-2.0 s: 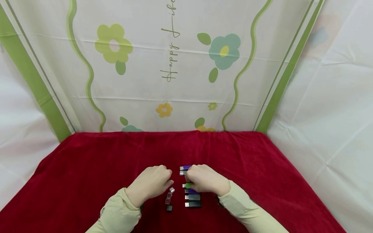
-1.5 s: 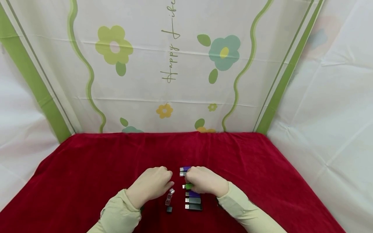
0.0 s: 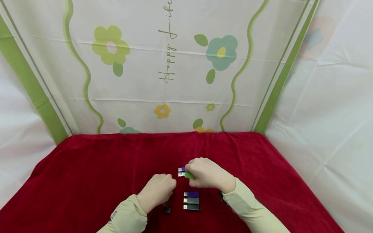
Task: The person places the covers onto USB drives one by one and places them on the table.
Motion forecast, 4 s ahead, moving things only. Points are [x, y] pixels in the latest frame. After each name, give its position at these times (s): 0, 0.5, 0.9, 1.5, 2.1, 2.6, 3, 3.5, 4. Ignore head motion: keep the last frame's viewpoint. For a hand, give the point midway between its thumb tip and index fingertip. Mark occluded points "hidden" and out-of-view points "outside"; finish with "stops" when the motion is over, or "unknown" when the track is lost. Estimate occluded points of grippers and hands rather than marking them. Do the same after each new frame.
green USB drive: [189, 175] [188, 176] [188, 176] [189, 174] [189, 171] [188, 167] stops
left hand: [168, 192] [168, 192] [169, 191] [169, 182] [172, 166] [175, 167] stops
right hand: [195, 179] [194, 179] [193, 180] [193, 178] [194, 175] [191, 171] [189, 170] stops

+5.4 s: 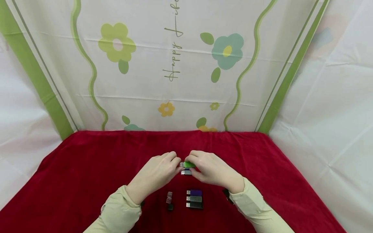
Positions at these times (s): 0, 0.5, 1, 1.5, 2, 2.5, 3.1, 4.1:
green USB drive: [188, 165] [188, 165] [186, 165] [187, 167] [187, 167] [188, 166] [189, 177] [187, 176]
clear USB cap: [182, 164] [182, 165] [182, 165] [181, 167] [180, 167] [182, 166] [183, 177] [183, 176]
left hand: [179, 168] [178, 169] [178, 169] [177, 171] [176, 171] [173, 174] [170, 178] [170, 180]
right hand: [190, 169] [189, 170] [187, 169] [187, 171] [188, 171] [191, 171] [193, 180] [194, 178]

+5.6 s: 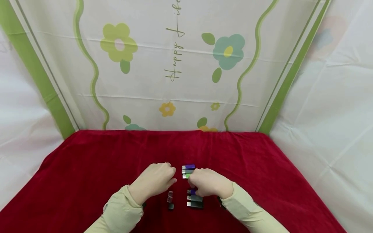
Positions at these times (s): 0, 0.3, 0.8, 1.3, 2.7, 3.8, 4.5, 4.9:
purple USB drive: [193, 192] [193, 192] [193, 191] [194, 190] [200, 170] [199, 171] stops
left hand: [170, 182] [170, 183] [171, 184] [171, 184] [170, 192] [171, 192] [171, 192] [172, 195]
right hand: [200, 193] [200, 190] [200, 190] [200, 192] [204, 174] [203, 176] stops

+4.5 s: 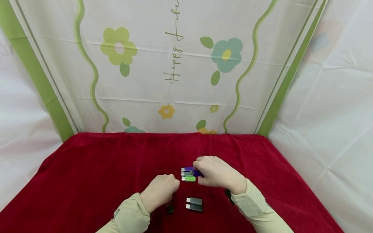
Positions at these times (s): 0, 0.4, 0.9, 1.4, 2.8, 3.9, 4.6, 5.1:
left hand: [170, 194] [170, 197] [171, 196] [172, 197] [176, 178] stops
right hand: [201, 178] [201, 179] [201, 179] [201, 179] [200, 178] [197, 179] [195, 177] [192, 176]

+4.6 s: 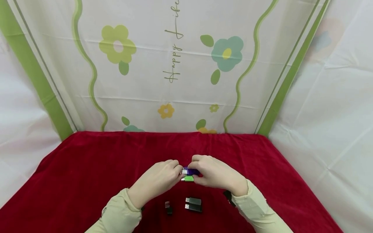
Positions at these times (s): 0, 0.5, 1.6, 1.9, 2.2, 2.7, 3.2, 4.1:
purple USB drive: [192, 172] [190, 172] [190, 173] [190, 173] [189, 173] [189, 172] [189, 175] [189, 181]
clear USB cap: [183, 172] [182, 172] [184, 173] [184, 173] [183, 173] [184, 172] [182, 176] [184, 182]
left hand: [179, 176] [177, 176] [179, 178] [178, 177] [174, 175] [174, 173] [178, 180] [171, 187]
right hand: [195, 177] [192, 177] [195, 178] [195, 178] [194, 178] [192, 177] [191, 181] [194, 186]

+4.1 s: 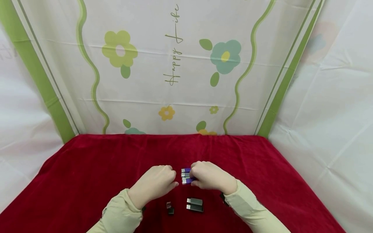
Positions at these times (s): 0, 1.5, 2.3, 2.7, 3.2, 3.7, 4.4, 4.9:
gray USB drive: [195, 201] [195, 201] [192, 201] [194, 199] [195, 196] [193, 186] [194, 180] [194, 181]
left hand: [172, 185] [167, 198] [166, 204] stops
right hand: [194, 185] [197, 203] [197, 200] [198, 198] [199, 197] [199, 189] [200, 185] [199, 185]

